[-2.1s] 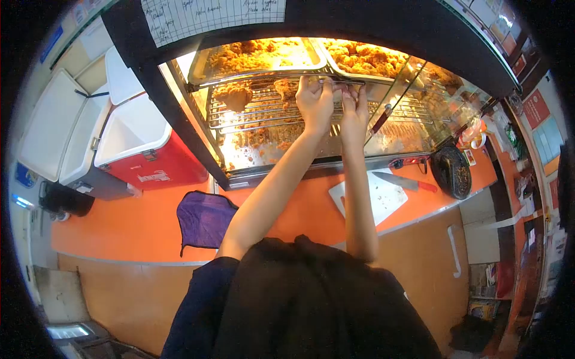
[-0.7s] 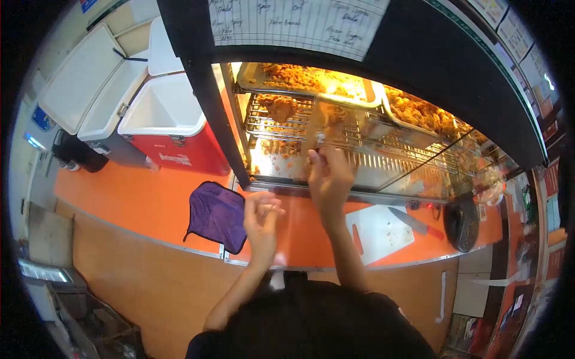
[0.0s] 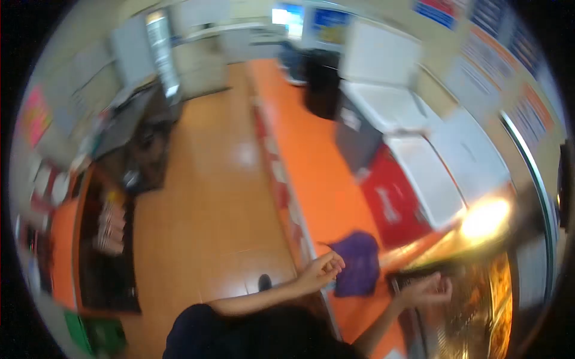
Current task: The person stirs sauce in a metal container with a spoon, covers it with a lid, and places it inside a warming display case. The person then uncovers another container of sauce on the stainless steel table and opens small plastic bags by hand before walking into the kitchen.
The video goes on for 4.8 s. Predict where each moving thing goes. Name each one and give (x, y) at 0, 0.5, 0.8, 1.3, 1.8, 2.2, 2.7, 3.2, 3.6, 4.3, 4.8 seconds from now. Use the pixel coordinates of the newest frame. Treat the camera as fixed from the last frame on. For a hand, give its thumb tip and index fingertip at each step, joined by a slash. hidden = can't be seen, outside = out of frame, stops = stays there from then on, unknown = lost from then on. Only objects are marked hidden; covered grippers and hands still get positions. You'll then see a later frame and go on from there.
square steel sauce container: hidden hidden (110, 113) (110, 113) (110, 113) (110, 113) (115, 113) (124, 105) stops
square steel lid: hidden hidden (108, 110) (108, 110) (108, 110) (108, 110) (113, 109) (122, 100) (121, 101) (122, 114) (120, 119)
left hand: (338, 271)/(341, 267) (195, 177)/(199, 196) (190, 133)/(196, 140) (148, 133)/(149, 133) (125, 106)/(126, 108) (111, 108)/(111, 111) (117, 108)/(117, 112) (126, 99)/(123, 103) (123, 98)/(121, 101) (121, 113)/(122, 113) (129, 111)/(129, 114)
right hand: (438, 272)/(446, 278) (249, 200)/(254, 197) (247, 180)/(250, 179) (203, 144)/(203, 144) (165, 102)/(164, 103) (138, 92)/(137, 93) (135, 95)/(133, 95) (136, 95)/(134, 95) (134, 89)/(133, 88) (137, 88)/(136, 89) (137, 90)/(138, 89)

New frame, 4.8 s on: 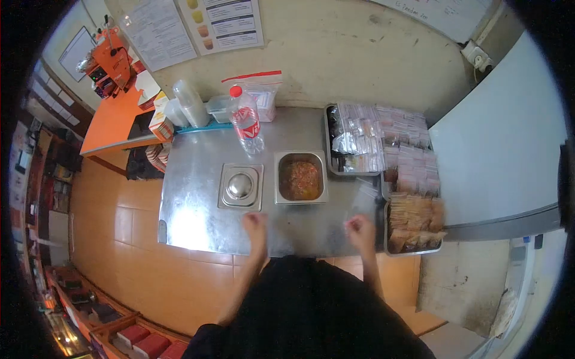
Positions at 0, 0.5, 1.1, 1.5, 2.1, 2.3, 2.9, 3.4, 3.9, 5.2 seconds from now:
small clear plastic bag: (341, 231) (327, 246) (329, 247) (331, 256) (344, 224) (349, 216) (323, 228) (319, 220) (315, 127) (326, 117)
small clear plastic bag: hidden hidden hidden hidden hidden hidden hidden hidden (365, 182) (366, 197)
left hand: (262, 213)/(256, 213) (331, 240)/(326, 244) (335, 242)/(325, 248) (340, 252)/(337, 249) (346, 224)/(350, 220) (352, 229)/(356, 227) (322, 233)/(323, 232) (317, 229)/(318, 217) (323, 128)/(318, 128) (364, 200)/(357, 202)
right hand: (346, 224)/(348, 224) (334, 242)/(336, 242) (337, 250)/(339, 244) (345, 253)/(345, 251) (365, 231)/(369, 224) (369, 228)/(371, 226) (343, 226)/(340, 222) (337, 224)/(358, 216) (366, 184)/(368, 180) (370, 203)/(371, 199)

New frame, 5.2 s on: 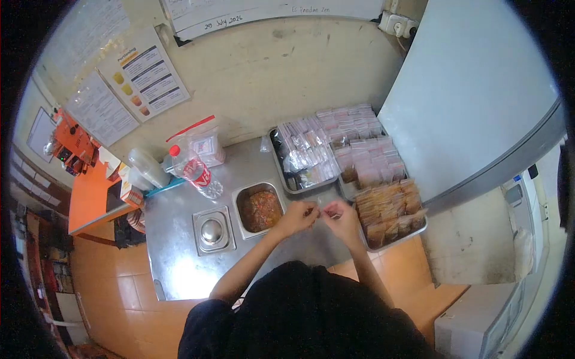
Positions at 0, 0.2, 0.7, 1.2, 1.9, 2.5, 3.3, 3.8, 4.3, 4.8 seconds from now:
small clear plastic bag: (320, 208) (320, 215) (319, 214) (319, 202) (301, 213) (270, 172) stops
small clear plastic bag: hidden hidden hidden hidden hidden (330, 200) (314, 209) (324, 215) (322, 216) (323, 204)
left hand: (319, 211)/(315, 215) (320, 216)/(316, 215) (315, 216)/(310, 205) (314, 215)/(315, 211) (295, 215)/(289, 208) (274, 174)/(270, 168) (310, 202)/(312, 201) (327, 212)/(321, 207) (316, 215)/(313, 207) (316, 219)/(321, 212)
right hand: (326, 212)/(327, 208) (321, 218)/(324, 212) (327, 213)/(328, 207) (331, 209)/(332, 205) (298, 221)/(307, 208) (328, 210)/(331, 203) (320, 206)/(322, 204) (325, 219)/(325, 216) (331, 216)/(333, 209) (337, 213)/(337, 209)

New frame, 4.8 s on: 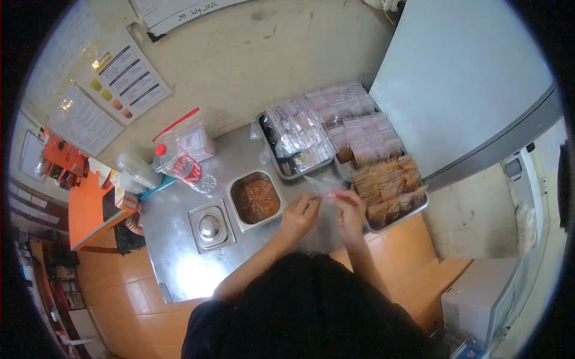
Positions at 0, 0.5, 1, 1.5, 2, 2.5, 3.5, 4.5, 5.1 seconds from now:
small clear plastic bag: (321, 188) (319, 210) (312, 207) (243, 140) (238, 136) stops
small clear plastic bag: hidden hidden hidden (333, 182) (315, 201) (330, 214) (342, 193) (325, 207) (253, 144)
left hand: (315, 205)/(319, 198) (311, 204)/(311, 210) (309, 210)/(306, 197) (275, 149)/(272, 146) (314, 198)/(313, 199) (329, 206)/(325, 213) (324, 207)/(326, 202) (316, 217)/(319, 203) (309, 179)/(305, 175)
right hand: (336, 197)/(336, 193) (327, 193)/(325, 199) (317, 198)/(330, 182) (334, 194)/(335, 192) (322, 201)/(324, 199) (328, 212)/(329, 214) (341, 201)/(340, 198) (314, 209)/(324, 195) (330, 195)/(332, 193)

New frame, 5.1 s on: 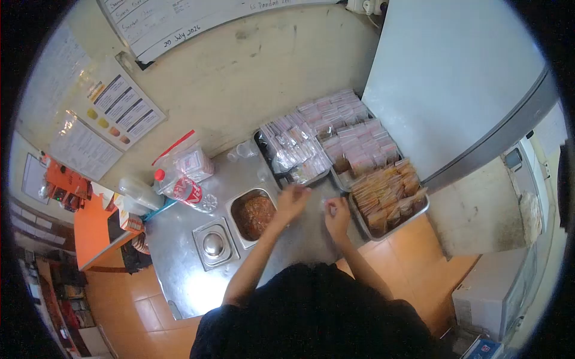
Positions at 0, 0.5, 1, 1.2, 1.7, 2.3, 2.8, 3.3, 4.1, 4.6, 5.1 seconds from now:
small clear plastic bag: (327, 206) (322, 222) (332, 232) (330, 228) (333, 204) (327, 220) (321, 229) (322, 221) (248, 164) (252, 168) (252, 168)
small clear plastic bag: hidden hidden hidden hidden hidden hidden hidden hidden (331, 196) (328, 209) (330, 214)
left hand: (306, 193)/(302, 189) (321, 212)/(318, 209) (329, 228)/(327, 229) (324, 227)/(318, 226) (324, 220)/(328, 208) (321, 217)/(321, 225) (315, 223)/(319, 225) (319, 221)/(311, 207) (269, 175)/(258, 170) (322, 206)/(323, 205) (330, 213)/(326, 216)
right hand: (328, 207)/(330, 205) (330, 221)/(331, 220) (334, 229)/(334, 229) (339, 223)/(339, 219) (344, 211)/(347, 206) (338, 211)/(336, 218) (334, 211)/(332, 213) (332, 211)/(346, 198) (332, 203)/(333, 200) (332, 208)/(334, 204) (331, 216)/(333, 217)

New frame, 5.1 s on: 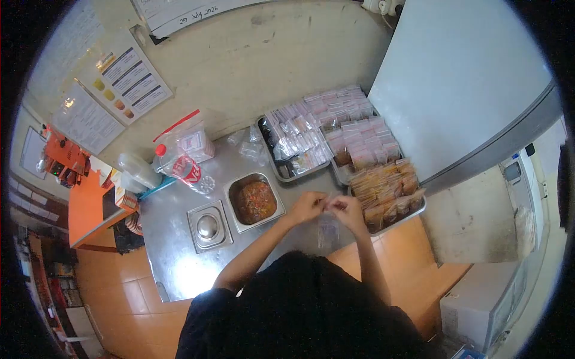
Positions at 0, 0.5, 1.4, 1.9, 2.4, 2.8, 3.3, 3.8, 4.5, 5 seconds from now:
small clear plastic bag: (328, 204) (327, 193) (321, 206) (316, 204) (242, 140) (264, 139) stops
small clear plastic bag: (328, 233) (328, 233) (328, 233) (328, 233) (331, 231) (322, 214) (326, 219) (333, 217) (333, 204) (323, 208)
left hand: (328, 202)/(324, 206) (328, 199)/(325, 186) (312, 210)/(314, 212) (309, 209)/(304, 191) (246, 143)/(235, 135) (315, 207)/(317, 199) (324, 211)/(327, 202) (327, 220)/(323, 218) (322, 207)/(323, 197) (312, 208)/(313, 212)
right hand: (329, 205)/(330, 207) (333, 197)/(334, 190) (326, 194)/(325, 201) (321, 197)/(336, 182) (334, 223)/(334, 218) (329, 217)/(333, 216) (329, 220)/(330, 220) (332, 220)/(333, 221) (341, 199)/(344, 194) (328, 194)/(325, 198)

